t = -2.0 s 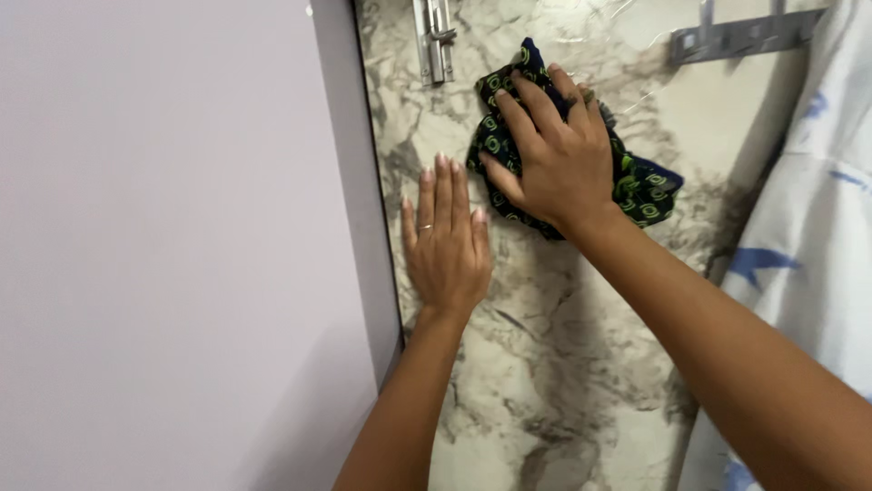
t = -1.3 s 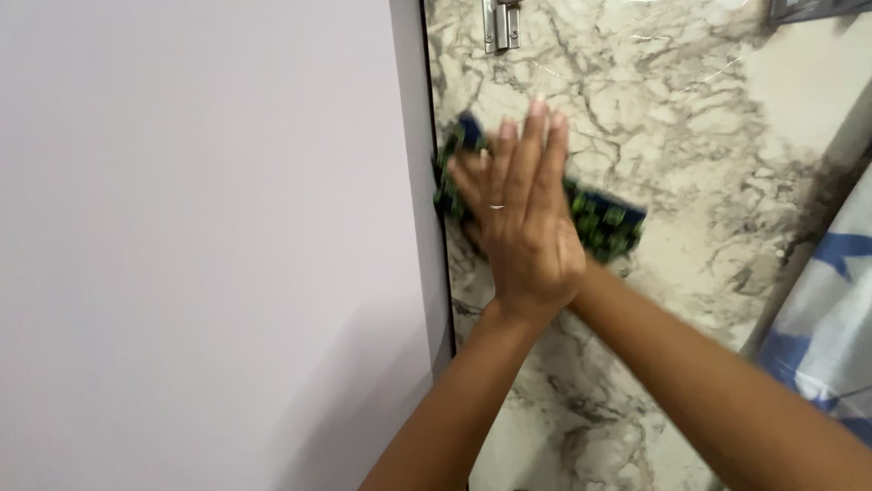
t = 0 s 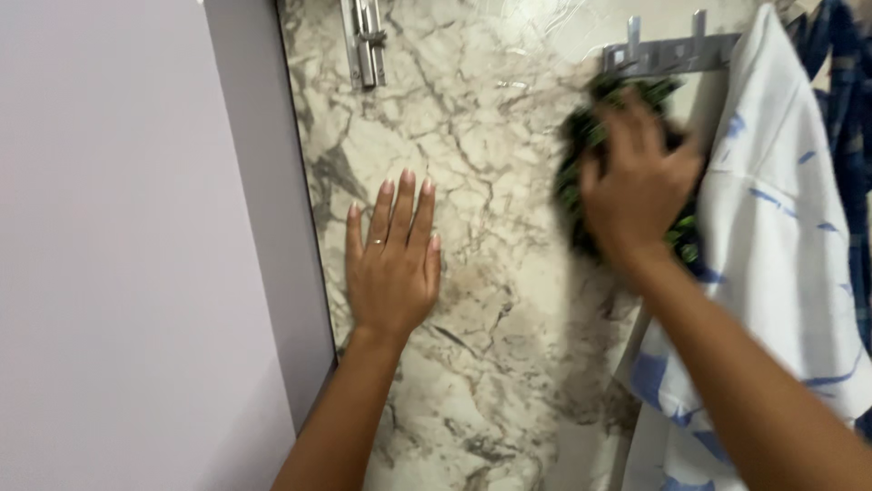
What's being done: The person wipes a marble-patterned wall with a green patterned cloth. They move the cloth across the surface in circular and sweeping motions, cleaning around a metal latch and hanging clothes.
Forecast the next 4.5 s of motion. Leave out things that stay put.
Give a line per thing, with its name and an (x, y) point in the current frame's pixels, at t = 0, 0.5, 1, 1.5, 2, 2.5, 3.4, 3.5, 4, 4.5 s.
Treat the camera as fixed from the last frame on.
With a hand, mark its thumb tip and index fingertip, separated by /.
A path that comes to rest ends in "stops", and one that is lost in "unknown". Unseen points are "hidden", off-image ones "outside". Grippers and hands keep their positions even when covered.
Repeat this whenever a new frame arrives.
green patterned cloth: (620, 164) (609, 198) (641, 177) (589, 193) (589, 246) (577, 280) (501, 281) (473, 356) (459, 299) (428, 380)
left hand: (434, 239)/(427, 186) (436, 229)/(431, 176) (440, 232)/(439, 180) (439, 237)/(437, 186) (439, 242)/(437, 190) (427, 242)/(423, 190) (415, 243)/(415, 195) (407, 235)/(400, 187) (389, 244)/(391, 209) (364, 246)/(373, 222)
right hand: (578, 165)/(590, 120) (560, 206)/(568, 168) (589, 184)/(597, 146) (531, 207)/(538, 160) (539, 256)/(546, 213) (542, 284)/(547, 241) (458, 290)/(466, 245) (415, 368)/(414, 330) (369, 294)/(375, 261) (336, 392)/(339, 362)

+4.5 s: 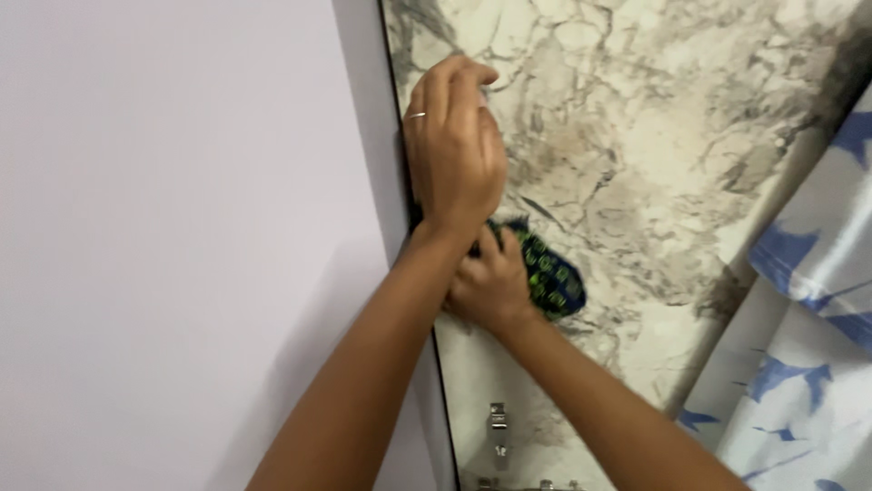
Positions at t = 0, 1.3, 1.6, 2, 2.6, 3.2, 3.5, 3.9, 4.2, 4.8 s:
green patterned cloth: (529, 266) (705, 309) (789, 157) (697, 232) (580, 400) (716, 357) (617, 446) (736, 433) outside outside
left hand: (474, 109)/(488, 76) (589, 167)/(600, 101) (581, 165)/(597, 102) (580, 166)/(599, 105) (589, 252)/(590, 192) (579, 296)/(573, 224) (589, 304)/(589, 238) (695, 309)/(692, 244) outside outside
right hand: (432, 267)/(435, 238) (665, 296)/(660, 259) (738, 170)/(791, 102) (638, 237)/(647, 188) (498, 413)/(486, 395) (673, 347)/(714, 307) (588, 429)/(571, 404) (718, 421)/(725, 387) outside outside

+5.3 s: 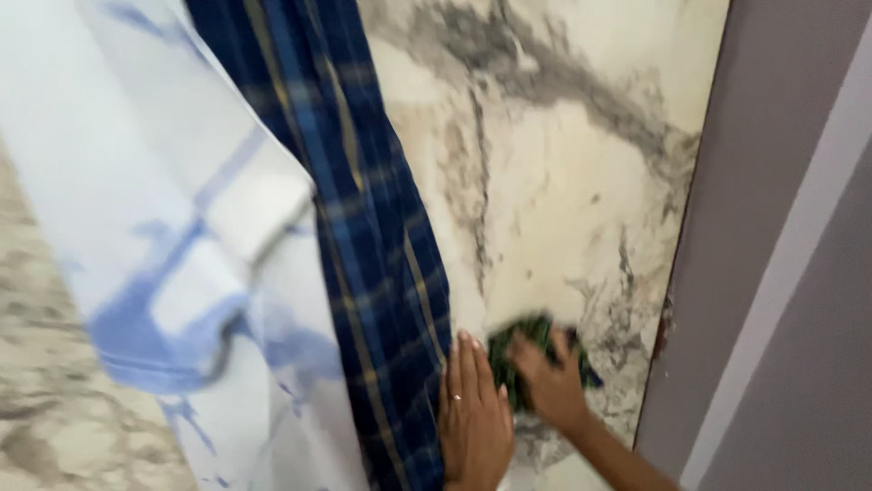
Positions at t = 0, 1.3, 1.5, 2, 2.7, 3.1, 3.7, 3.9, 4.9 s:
green patterned cloth: (537, 360) outside outside (561, 401) (576, 323) (560, 365) (542, 417) (572, 364) outside
left hand: (501, 391)/(471, 345) outside outside/(514, 482) (505, 351)/(499, 314) (513, 353)/(519, 318) (509, 355)/(512, 321) (507, 354)/(512, 322) (501, 347)/(511, 317) outside
right hand: (525, 369)/(512, 341) outside outside (502, 411)/(518, 385) (540, 325)/(555, 298) (540, 357)/(554, 325) (514, 411)/(526, 381) (534, 358)/(559, 334) outside

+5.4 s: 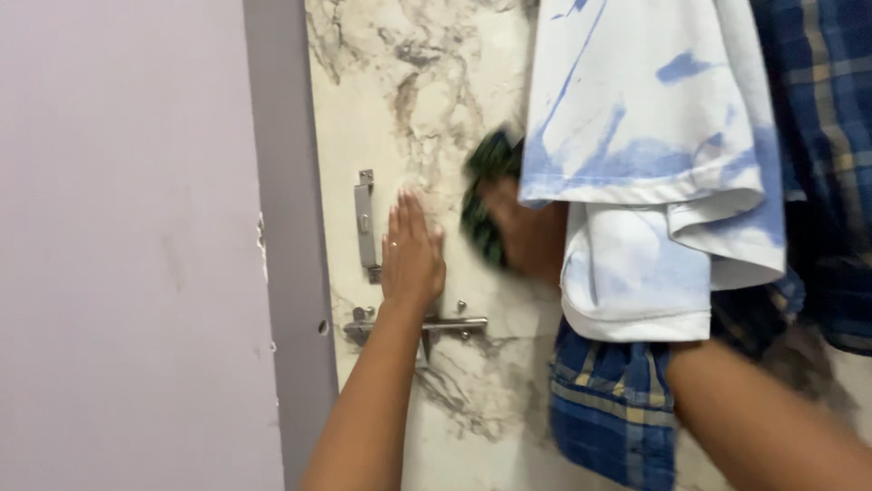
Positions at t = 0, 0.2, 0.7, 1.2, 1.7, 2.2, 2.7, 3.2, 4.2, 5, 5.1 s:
green patterned cloth: (496, 198) (484, 180) (446, 213) (453, 251) (573, 298) (634, 376) outside outside outside outside outside
left hand: (440, 228)/(411, 190) (452, 246)/(412, 199) (439, 287)/(391, 231) (383, 322)/(370, 259) (362, 358)/(368, 274) (431, 391)/(440, 310) (759, 478)/(795, 400) outside outside outside outside
right hand: (448, 197)/(441, 168) (444, 211)/(435, 182) (429, 240)/(412, 212) (426, 273)/(401, 250) (536, 308)/(517, 266) (600, 385)/(590, 329) outside outside outside outside outside

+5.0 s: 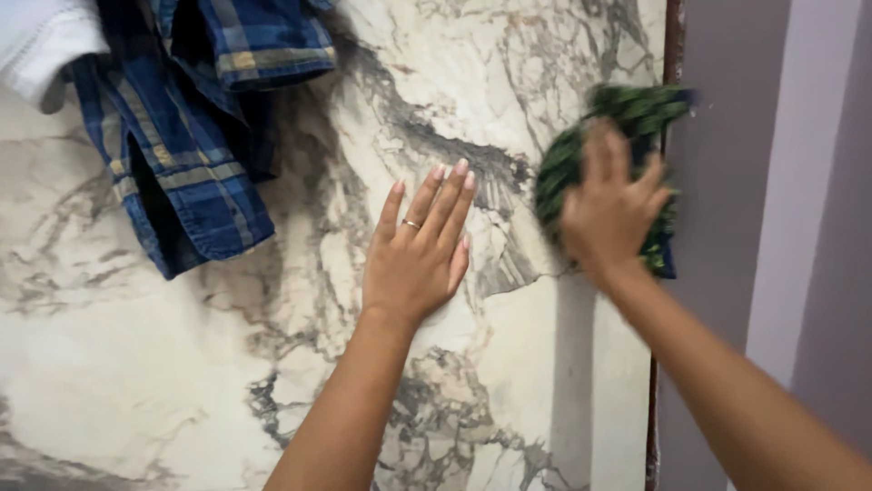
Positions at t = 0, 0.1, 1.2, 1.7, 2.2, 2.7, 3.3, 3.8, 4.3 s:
green patterned cloth: (610, 175) (563, 217) (571, 137) (571, 181) (549, 189) (536, 171) (570, 166) (450, 178) (470, 171)
left hand: (464, 237)/(467, 176) (471, 240)/(469, 178) (551, 186)/(599, 142) (565, 210)/(597, 184) (540, 186)/(548, 166) (531, 212)/(558, 188) (574, 185)/(589, 177) (428, 187)/(446, 154) (469, 199)/(490, 168)
right hand: (573, 199)/(582, 137) (542, 234)/(533, 174) (542, 309)/(603, 256) (528, 323)/(622, 258) (530, 316)/(616, 261) (530, 332)/(625, 263) (530, 332)/(626, 264) (526, 337)/(619, 266) (521, 334)/(613, 265)

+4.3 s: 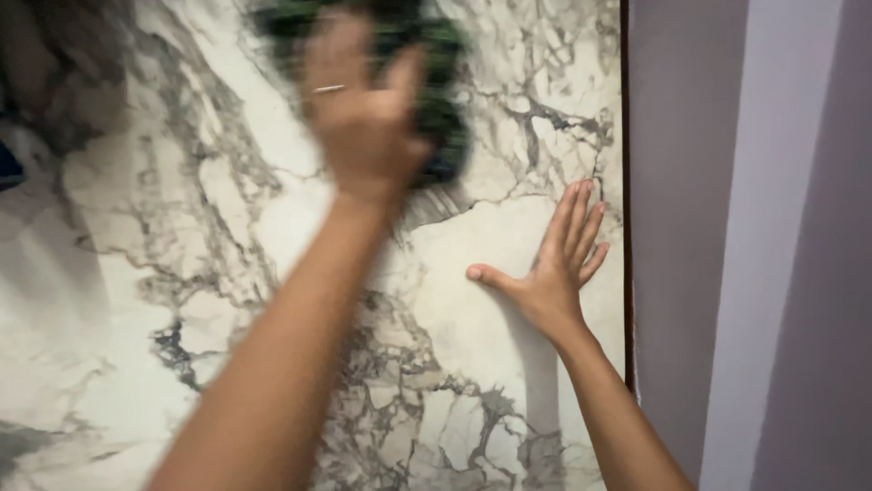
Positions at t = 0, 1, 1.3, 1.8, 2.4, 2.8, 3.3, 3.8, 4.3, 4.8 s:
green patterned cloth: (384, 75) (384, 48) (471, 186) (388, 73) (374, 80) (428, 144) (443, 226) (324, 178) (268, 68) (375, 146)
left hand: (391, 114)/(408, 68) (390, 68)/outside (464, 228)/(488, 216) (398, 148)/(417, 73) (421, 154)/(406, 83) (410, 190)/(445, 165) (424, 293)/(456, 256) (350, 223)/(350, 187) (343, 107)/(286, 57) (362, 197)/(391, 167)

